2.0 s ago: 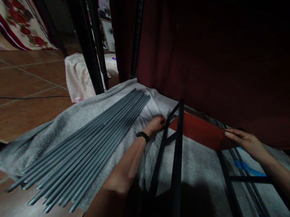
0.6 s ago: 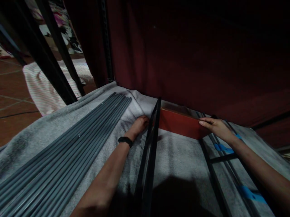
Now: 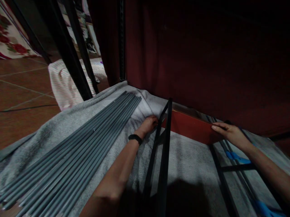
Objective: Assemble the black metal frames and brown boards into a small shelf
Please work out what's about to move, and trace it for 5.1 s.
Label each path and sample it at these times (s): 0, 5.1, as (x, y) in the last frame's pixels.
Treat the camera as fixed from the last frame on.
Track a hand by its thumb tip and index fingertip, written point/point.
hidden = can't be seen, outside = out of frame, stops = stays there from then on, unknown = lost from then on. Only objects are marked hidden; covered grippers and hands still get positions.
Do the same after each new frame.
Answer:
reddish-brown board: (191, 128) (200, 126)
left hand: (157, 124)/(158, 126) (203, 122)/(201, 118)

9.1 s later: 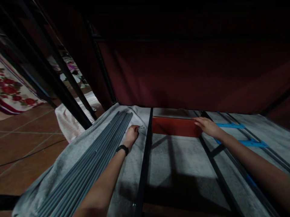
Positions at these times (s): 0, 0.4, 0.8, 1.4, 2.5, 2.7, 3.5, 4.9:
small silver screw: (141, 127) (141, 123) (135, 119) (144, 118) (147, 118) (147, 117) hidden (149, 116)
left hand: (137, 129)/(140, 127) (140, 127)/(142, 127) (136, 122)/(138, 120) (143, 118)/(141, 117) (147, 116)/(146, 117) (148, 116)/(146, 116) unknown

